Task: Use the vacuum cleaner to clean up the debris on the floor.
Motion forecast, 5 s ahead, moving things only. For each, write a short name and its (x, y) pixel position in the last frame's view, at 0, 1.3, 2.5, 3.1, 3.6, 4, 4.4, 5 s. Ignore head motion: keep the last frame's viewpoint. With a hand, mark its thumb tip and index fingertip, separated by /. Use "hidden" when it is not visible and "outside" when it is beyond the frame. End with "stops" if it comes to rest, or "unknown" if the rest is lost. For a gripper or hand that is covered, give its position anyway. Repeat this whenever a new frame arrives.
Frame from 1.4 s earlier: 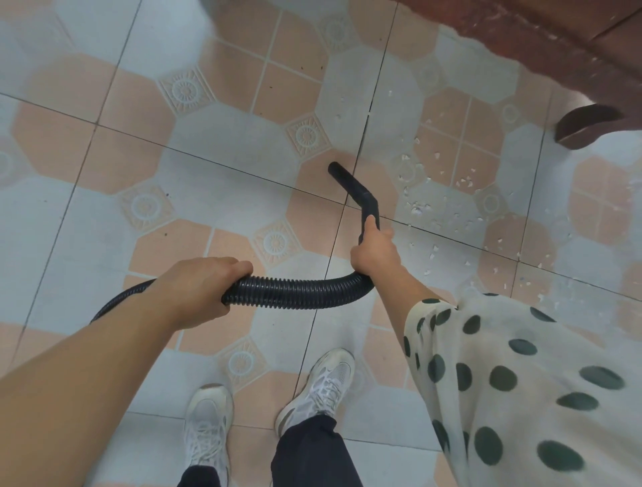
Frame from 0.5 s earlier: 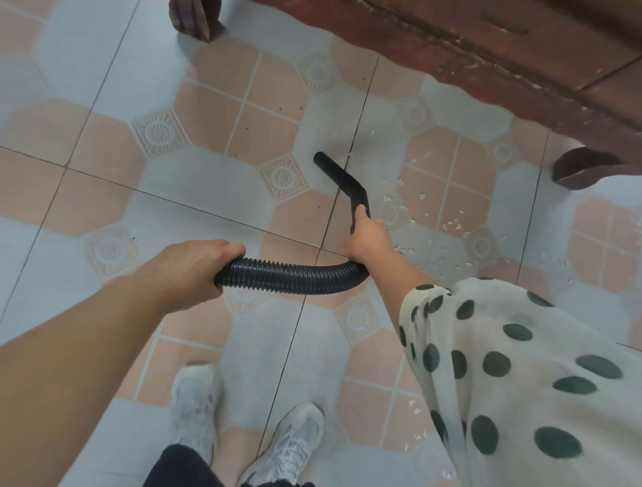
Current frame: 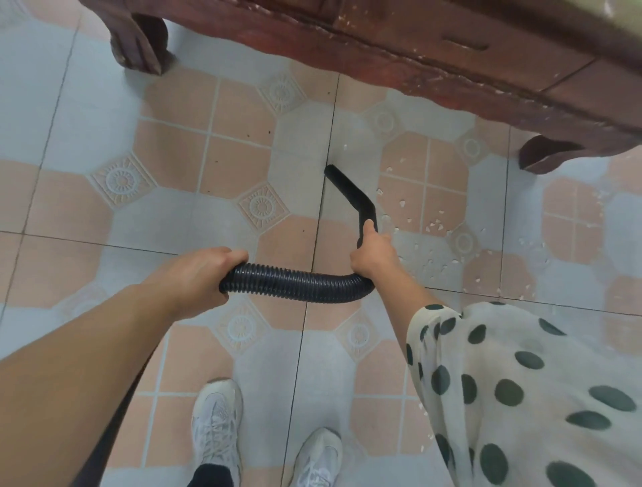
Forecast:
black vacuum hose with nozzle: (321, 288) (381, 344) (386, 323) (384, 311) (384, 264) (373, 245) (380, 288) (373, 378)
left hand: (221, 284)/(235, 275) (299, 336)/(314, 331) (315, 351)/(347, 333) (317, 340)/(345, 322) (322, 290)/(343, 272) (318, 272)/(335, 255) (317, 310)/(341, 295) (293, 392)/(328, 380)
right hand: (360, 257)/(369, 223) (423, 308)/(440, 275) (414, 273)/(421, 266) (414, 263)/(421, 260) (421, 225)/(428, 221) (411, 206)/(420, 201) (419, 248)/(428, 241) (410, 325)/(415, 321)

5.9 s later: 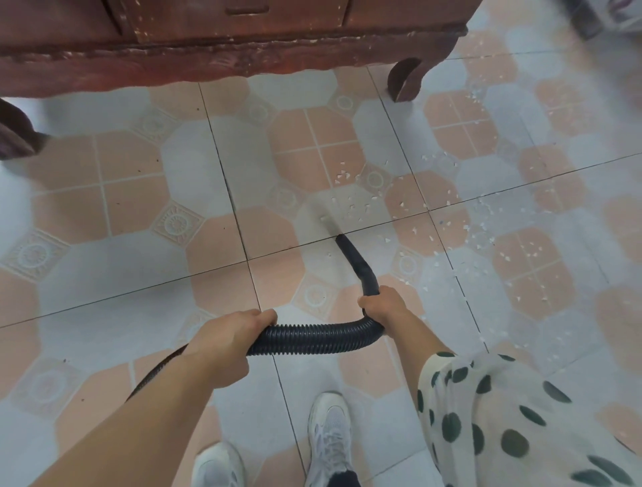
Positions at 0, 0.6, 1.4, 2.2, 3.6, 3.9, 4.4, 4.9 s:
black vacuum hose with nozzle: (331, 338) (358, 367) (373, 407) (408, 457) outside outside outside (497, 486)
left hand: (236, 343)/(271, 327) (313, 380)/(311, 356) (324, 416)/(336, 399) (355, 456)/(368, 452) outside outside outside (459, 483)/(475, 477)
right hand: (363, 304)/(369, 300) (387, 323)/(391, 318) (402, 363)/(411, 352) (433, 409)/(437, 398) outside outside (525, 470)/(529, 458) (515, 444)/(517, 434)

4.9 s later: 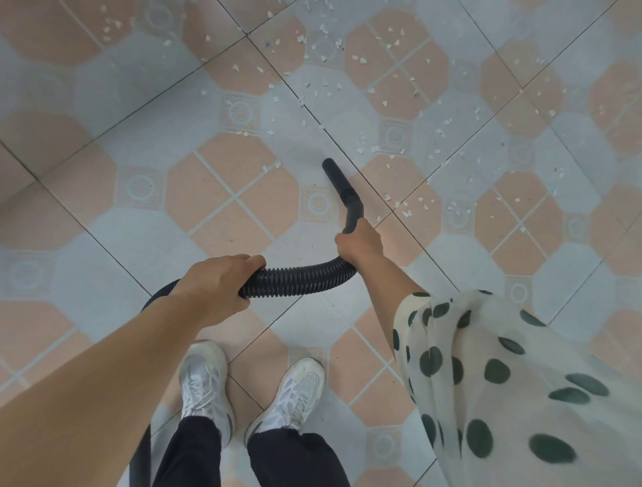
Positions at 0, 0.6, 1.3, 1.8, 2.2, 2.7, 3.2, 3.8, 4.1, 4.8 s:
black vacuum hose with nozzle: (311, 279) (243, 278) (222, 220) (223, 174) (191, 162) (147, 201) (67, 166) (68, 66) (76, 60) (108, 76)
left hand: (245, 289)/(255, 277) (160, 291)/(171, 278) (138, 232)/(149, 219) (144, 195)/(152, 178) (105, 187)/(110, 166) (52, 260)/(63, 238) outside outside outside outside
right hand: (342, 238)/(353, 229) (276, 230)/(292, 217) (263, 177)/(278, 167) (254, 130)/(266, 119) (219, 117)/(231, 107) (178, 133)/(192, 115) (129, 128)/(148, 125) (135, 52)/(155, 52) (126, 27)/(145, 24) (154, 22)/(162, 12)

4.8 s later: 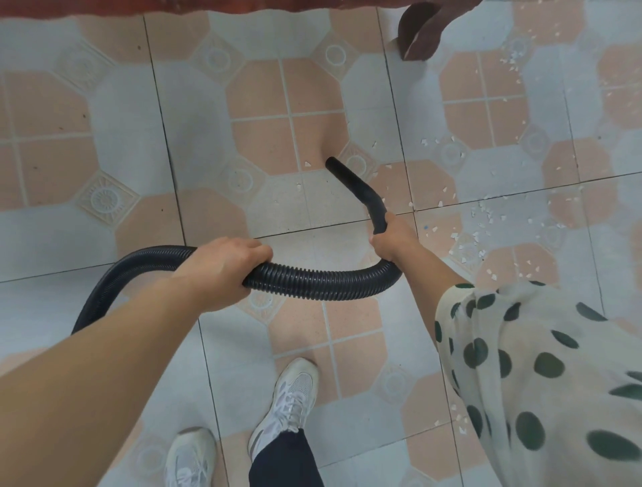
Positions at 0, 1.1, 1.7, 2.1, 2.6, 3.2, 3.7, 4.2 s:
black vacuum hose with nozzle: (326, 285) (319, 322) (358, 253) (350, 252) (343, 329) (336, 369) (354, 339) (374, 377)
left hand: (251, 274)/(263, 268) (239, 300)/(251, 295) (286, 246)/(299, 237) (282, 245)/(293, 237) (279, 295)/(292, 290) (279, 330)/(293, 327) (291, 312)/(305, 307) (321, 338)/(333, 335)
right hand: (376, 237)/(382, 221) (374, 275)/(379, 256) (407, 206)/(416, 195) (395, 197)/(408, 196) (385, 297)/(400, 290) (394, 342)/(405, 334) (405, 306)/(415, 290) (427, 355)/(439, 341)

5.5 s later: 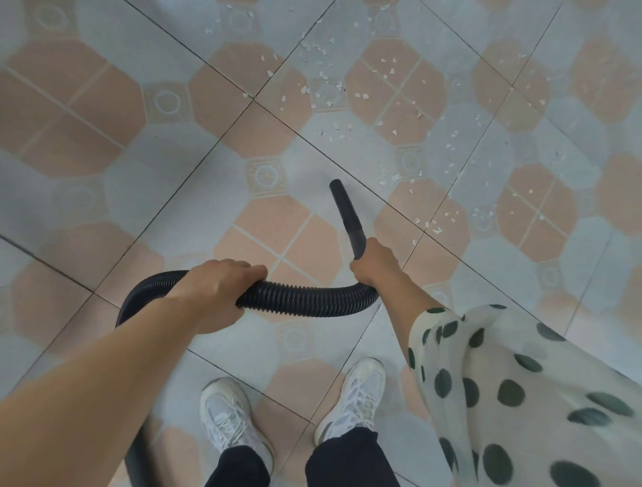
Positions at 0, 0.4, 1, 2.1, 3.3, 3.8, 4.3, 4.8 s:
black vacuum hose with nozzle: (316, 302) (346, 356) (389, 373) outside (480, 346) (512, 332) (573, 313) (623, 317)
left hand: (240, 292)/(258, 285) (287, 331)/(304, 327) (344, 346)/(360, 345) (417, 476)/(432, 477) (445, 324)/(460, 323) (480, 304)/(497, 302) (545, 293)/(559, 289) (601, 298)/(616, 294)
right hand: (357, 266)/(368, 250) (396, 330)/(408, 310) (433, 351)/(441, 333) (468, 442)/(462, 418) (501, 317)/(501, 304) (535, 310)/(534, 294) (585, 293)/(586, 285) (632, 297)/(634, 285)

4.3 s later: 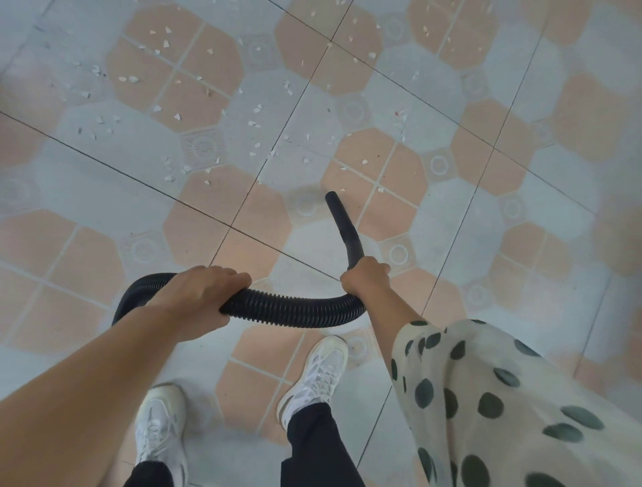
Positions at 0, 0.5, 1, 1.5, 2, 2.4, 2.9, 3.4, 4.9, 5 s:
black vacuum hose with nozzle: (303, 312) (376, 306) (415, 288) (444, 275) (453, 277) (434, 265) (410, 246) (395, 195) (406, 246) (400, 258)
left hand: (226, 301)/(236, 294) (316, 294)/(325, 288) (365, 268)/(375, 259) (400, 254)/(410, 244) (408, 261)/(418, 251) (383, 248)/(395, 239) (352, 233)/(363, 222) (338, 190)/(349, 177) (347, 239)/(359, 230) (337, 249)/(351, 240)
right hand: (351, 280)/(364, 270) (417, 277)/(432, 260) (455, 269)/(468, 259) (483, 264)/(499, 257) (491, 263)/(503, 253) (463, 242)/(466, 230) (444, 223)/(450, 213) (437, 172)/(443, 161) (440, 217)/(447, 202) (429, 227)/(435, 211)

